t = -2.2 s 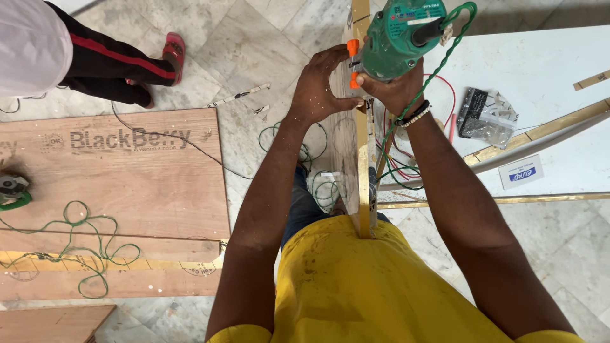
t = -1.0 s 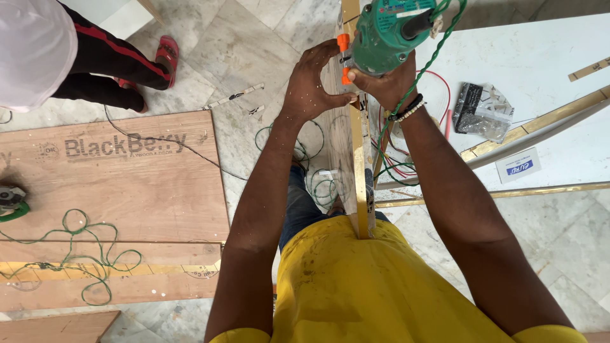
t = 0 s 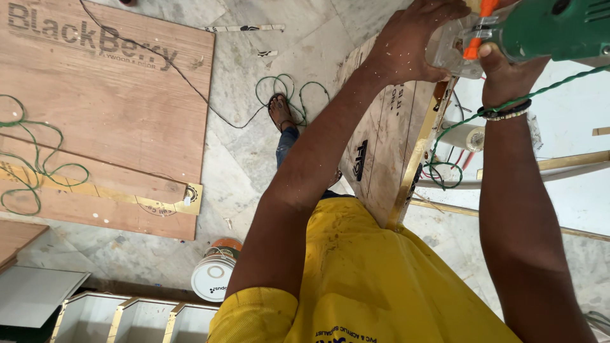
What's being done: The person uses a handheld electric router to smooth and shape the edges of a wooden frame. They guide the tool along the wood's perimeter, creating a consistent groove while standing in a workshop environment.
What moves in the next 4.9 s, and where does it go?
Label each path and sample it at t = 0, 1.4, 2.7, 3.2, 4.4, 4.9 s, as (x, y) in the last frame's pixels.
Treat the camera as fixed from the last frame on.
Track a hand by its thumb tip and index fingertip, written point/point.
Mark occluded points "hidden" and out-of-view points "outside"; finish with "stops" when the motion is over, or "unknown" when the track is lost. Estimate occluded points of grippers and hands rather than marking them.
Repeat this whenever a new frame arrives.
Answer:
green electric trim router: (534, 30) (548, 18) (551, 6) (554, 1) stops
left hand: (442, 79)/(464, 8) (443, 71)/outside (447, 62)/outside (449, 57)/outside (454, 51)/outside (457, 47)/outside
right hand: (483, 54)/(508, 15) (483, 46)/outside (488, 28)/(508, 8) (490, 22)/outside (495, 18)/outside (497, 19)/outside

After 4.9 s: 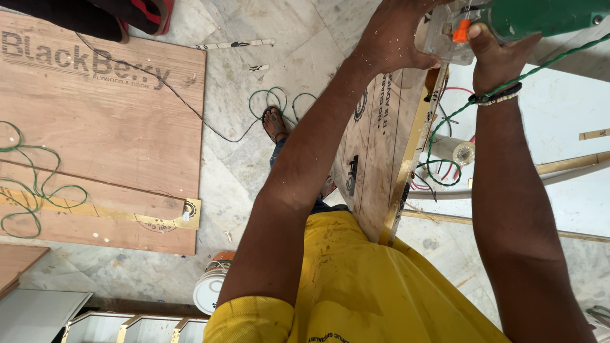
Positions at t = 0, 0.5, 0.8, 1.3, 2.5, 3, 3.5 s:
green electric trim router: (526, 17) (527, 14) (527, 10) (525, 12) (510, 11) (518, 9) (484, 16)
wooden panel with gold edging: (389, 148) (390, 145) (390, 141) (392, 142) hidden (394, 136) (395, 137)
right hand: (473, 39)/(511, 13) (476, 35)/(516, 9) (479, 30)/(524, 0) (481, 26)/outside (490, 20)/outside (496, 18)/outside (502, 17)/outside

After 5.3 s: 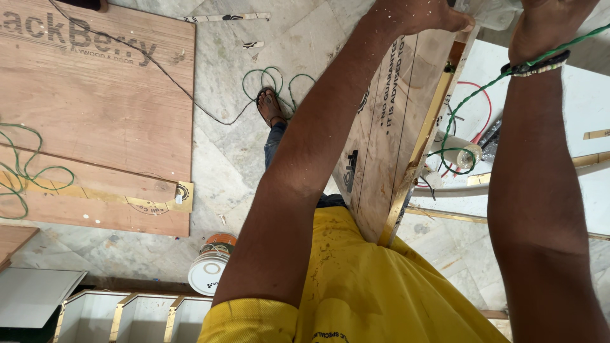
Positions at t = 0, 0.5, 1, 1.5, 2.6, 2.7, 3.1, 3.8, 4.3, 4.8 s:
green electric trim router: hidden hidden outside outside outside outside (598, 112) outside outside outside
wooden panel with gold edging: (398, 131) (399, 130) (399, 127) (419, 148) (455, 202) (451, 192) (410, 182) (411, 140) (404, 142) (405, 135)
left hand: (468, 27)/(452, 10) (469, 21)/(457, 4) (485, 18)/outside (430, 146)/(426, 102) (459, 239)/(480, 170) (460, 231)/(491, 159) (473, 136)/(527, 49) (469, 58)/outside (475, 49)/outside (473, 45)/outside

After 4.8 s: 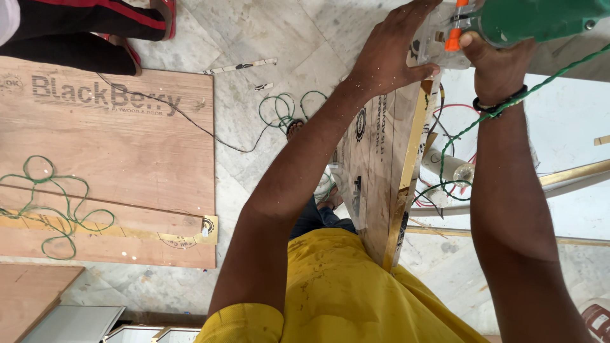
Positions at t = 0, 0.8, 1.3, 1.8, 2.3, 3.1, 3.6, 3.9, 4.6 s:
green electric trim router: (524, 21) (516, 22) (516, 22) (518, 28) (509, 55) (498, 152) (479, 204) (477, 218) (464, 247)
wooden panel with gold edging: (386, 157) (387, 158) (388, 158) (388, 158) (385, 162) (380, 186) (382, 197) (385, 197) (388, 200)
left hand: (434, 72)/outside (432, 69)/(426, 2) (435, 75)/(425, 6) (432, 80)/(425, 13) (430, 102)/(425, 32) (410, 174)/(409, 120) (402, 211)/(403, 164) (400, 222)/(401, 177) (397, 248)/(397, 205)
right hand: (463, 43)/(484, 14) (464, 46)/(488, 15) (474, 47)/(509, 12) (474, 57)/(504, 18) (463, 88)/(493, 31) (430, 174)/(460, 127) (419, 218)/(447, 178) (415, 230)/(439, 197) (406, 258)/(431, 224)

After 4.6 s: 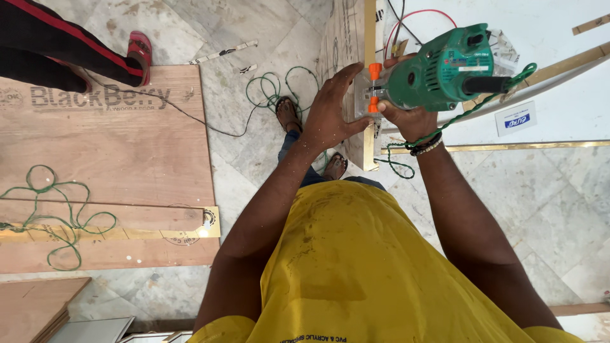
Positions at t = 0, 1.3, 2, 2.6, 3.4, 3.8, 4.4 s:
green electric trim router: (431, 76) (416, 133) (420, 135) (421, 155) (429, 164) (436, 165) (522, 181)
wooden panel with gold edging: (351, 62) (359, 86) (351, 96) (342, 99) (339, 106) (334, 110) (348, 99)
left hand: (372, 123)/(360, 64) (368, 169)/(358, 117) (369, 171)/(357, 119) (367, 183)/(356, 135) (369, 189)/(357, 140) (375, 187)/(359, 139) (376, 176)/(377, 156)
right hand: (374, 106)/(396, 70) (369, 158)/(389, 119) (368, 162)/(386, 125) (370, 179)/(387, 138) (374, 184)/(393, 140) (381, 186)/(403, 137) (478, 200)/(518, 153)

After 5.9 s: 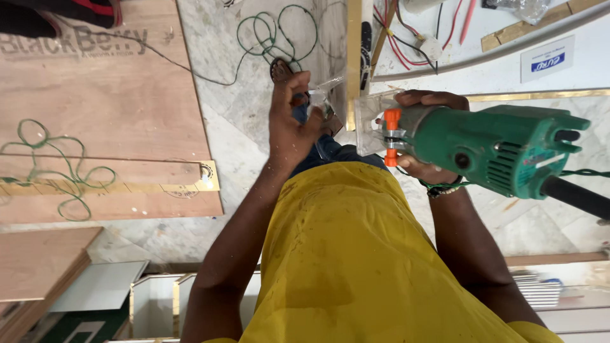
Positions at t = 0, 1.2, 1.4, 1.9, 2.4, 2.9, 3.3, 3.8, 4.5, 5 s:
green electric trim router: (472, 148) (404, 130) (406, 127) (407, 129) (406, 130) (445, 128) (531, 126) (521, 106) (513, 103) (602, 130)
wooden panel with gold edging: (347, 52) (321, 64) (322, 64) (322, 66) (321, 67) (325, 57) (350, 38) (355, 25) (354, 29) (359, 26)
left hand: (320, 108)/(310, 78) (370, 149)/(336, 87) (369, 151)/(338, 88) (370, 152)/(337, 88) (369, 152)/(338, 89) (358, 155)/(343, 99) (359, 121)/(356, 108) (363, 122)/(361, 97) (367, 124)/(356, 114) (364, 123)/(357, 122)
right hand: (397, 160)/(427, 101) (371, 152)/(399, 90) (377, 152)/(404, 91) (373, 153)/(404, 91) (373, 156)/(403, 91) (390, 146)/(430, 83) (494, 147)/(557, 93) (551, 140)/(540, 101) (525, 130)/(538, 92) (558, 153)/outside

